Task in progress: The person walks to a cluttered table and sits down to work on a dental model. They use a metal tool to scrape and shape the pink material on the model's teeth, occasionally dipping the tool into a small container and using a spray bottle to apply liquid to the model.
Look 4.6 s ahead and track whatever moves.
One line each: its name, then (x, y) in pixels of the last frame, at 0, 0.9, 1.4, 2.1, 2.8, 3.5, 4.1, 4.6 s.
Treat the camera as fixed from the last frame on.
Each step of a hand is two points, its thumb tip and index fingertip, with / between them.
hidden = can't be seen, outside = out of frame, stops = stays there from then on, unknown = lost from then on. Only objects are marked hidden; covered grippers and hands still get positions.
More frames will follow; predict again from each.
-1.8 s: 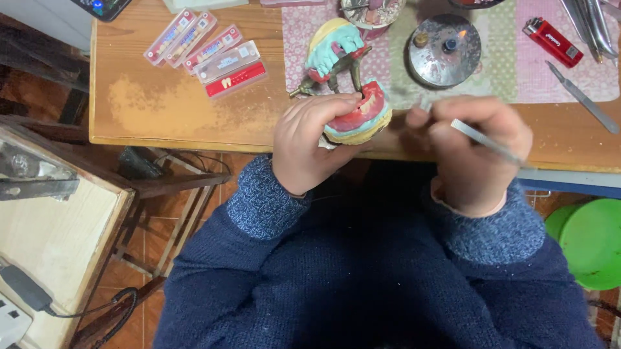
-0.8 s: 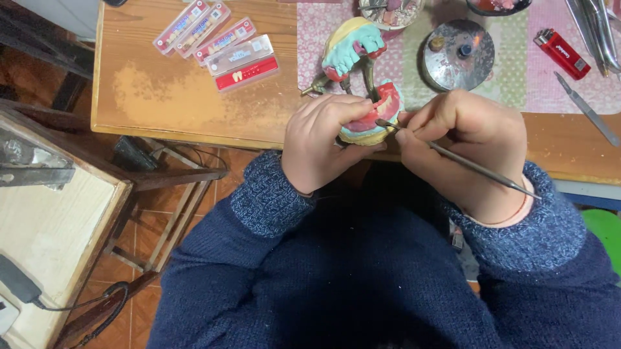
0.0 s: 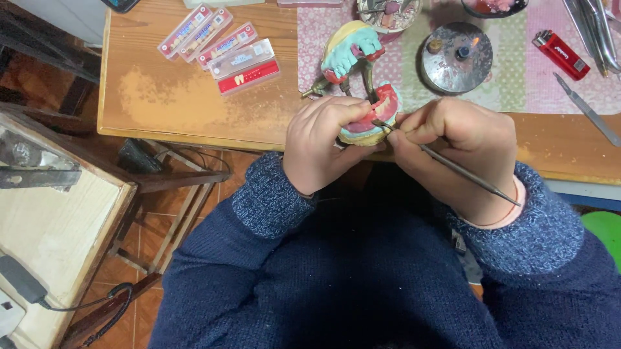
metal wax spatula: (446, 163) (407, 180) (392, 180) (396, 180) (441, 121) (442, 121) (443, 120) (445, 116)
left hand: (379, 142)/(362, 108) (365, 143)/(358, 112) (362, 144)/(360, 112) (367, 141)/(353, 112) (370, 115)/(378, 94) (371, 119)/(375, 105) (370, 117)/(370, 110) (365, 117)/(368, 113)
right hand: (392, 134)/(417, 145) (373, 147)/(384, 153) (362, 150)/(377, 153) (368, 152)/(376, 154) (397, 119)/(427, 108) (387, 124)/(429, 111) (388, 123)/(431, 112) (388, 120)/(434, 108)

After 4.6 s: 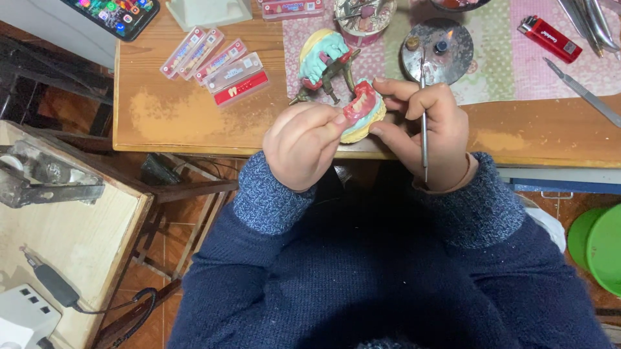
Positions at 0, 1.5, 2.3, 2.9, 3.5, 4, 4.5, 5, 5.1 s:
dental model on hinged metal articulator: (343, 87) (342, 104) (341, 97) stops
metal wax spatula: (424, 117) (483, 93) (487, 95) (487, 96) (412, 167) (402, 175) (403, 176) (410, 174) (430, 171)
left hand: (344, 125)/(343, 121) outside (355, 158)/(340, 107) (353, 154)/(349, 111) (360, 155)/(348, 109) (357, 152)/(348, 110) stops
right hand: (370, 125)/(413, 110) (465, 80)/(466, 68) (479, 84)/(478, 67) (480, 82)/(484, 80) (390, 149)/(413, 151) (377, 158)/(394, 166) (375, 157)/(389, 168) (380, 159)/(399, 168) (388, 153)/(407, 161)

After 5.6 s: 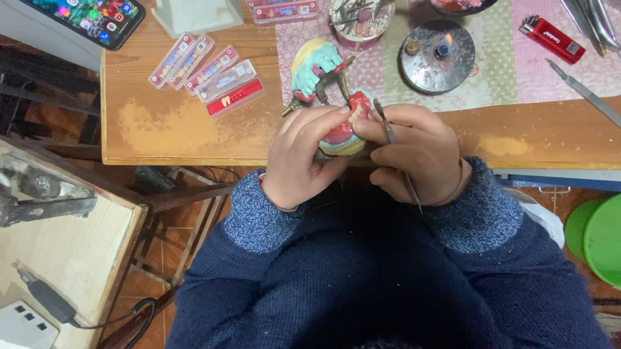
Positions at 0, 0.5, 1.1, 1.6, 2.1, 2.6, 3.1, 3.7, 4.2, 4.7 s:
metal wax spatula: (399, 157) (397, 158) (401, 156) (394, 160) (389, 161) (396, 162) (519, 79) (515, 73) (509, 76) (509, 76)
translucent plastic bottle with nozzle: hidden hidden hidden hidden hidden hidden hidden outside outside (586, 98)
left hand: (345, 157)/(344, 110) (344, 156)/(345, 112) (344, 156)/(343, 114) (344, 158)/(344, 114) (348, 157)/(346, 112) (344, 158)/(345, 113) (357, 152)/(346, 100) (345, 142)/(338, 95) (339, 138)/(335, 100) (332, 128)/(334, 89)
right hand: (367, 173)/(378, 153) (359, 175)/(379, 156) (365, 175)/(389, 163) (362, 171)/(380, 162) (357, 173)/(375, 160) (362, 175)/(382, 161) (507, 97)/(530, 45) (512, 72)/(514, 72) outside (545, 119)/(603, 91)

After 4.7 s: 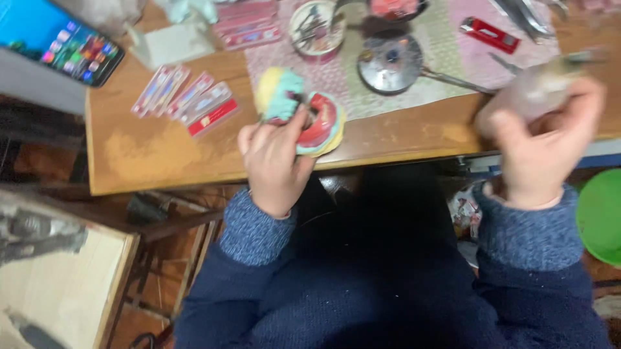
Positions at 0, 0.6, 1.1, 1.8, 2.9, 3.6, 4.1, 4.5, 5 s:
dental model on hinged metal articulator: (300, 111) (298, 112) (299, 112) (303, 110) (307, 116) (314, 116) stops
translucent plastic bottle with nozzle: (532, 94) (358, 155) (360, 154) (426, 122) outside hidden hidden hidden hidden
flat steel scalpel: (514, 70) (514, 70) (514, 70) (514, 70) (538, 75) (394, 131) (362, 129) stops
left hand: (306, 147)/(301, 111) (300, 150)/(298, 113) (300, 151)/(298, 115) (307, 151)/(307, 110) (316, 150)/(317, 115) (320, 147)/(331, 119) (320, 141)/(327, 125) stops
right hand: (502, 117)/(550, 86) (354, 174)/(369, 131) (354, 173)/(369, 131) (411, 148)/(442, 112) (549, 75)/(553, 66) (403, 134)/(392, 121) (339, 141)/(380, 144) (343, 141)/(382, 140) (347, 143)/(389, 138)

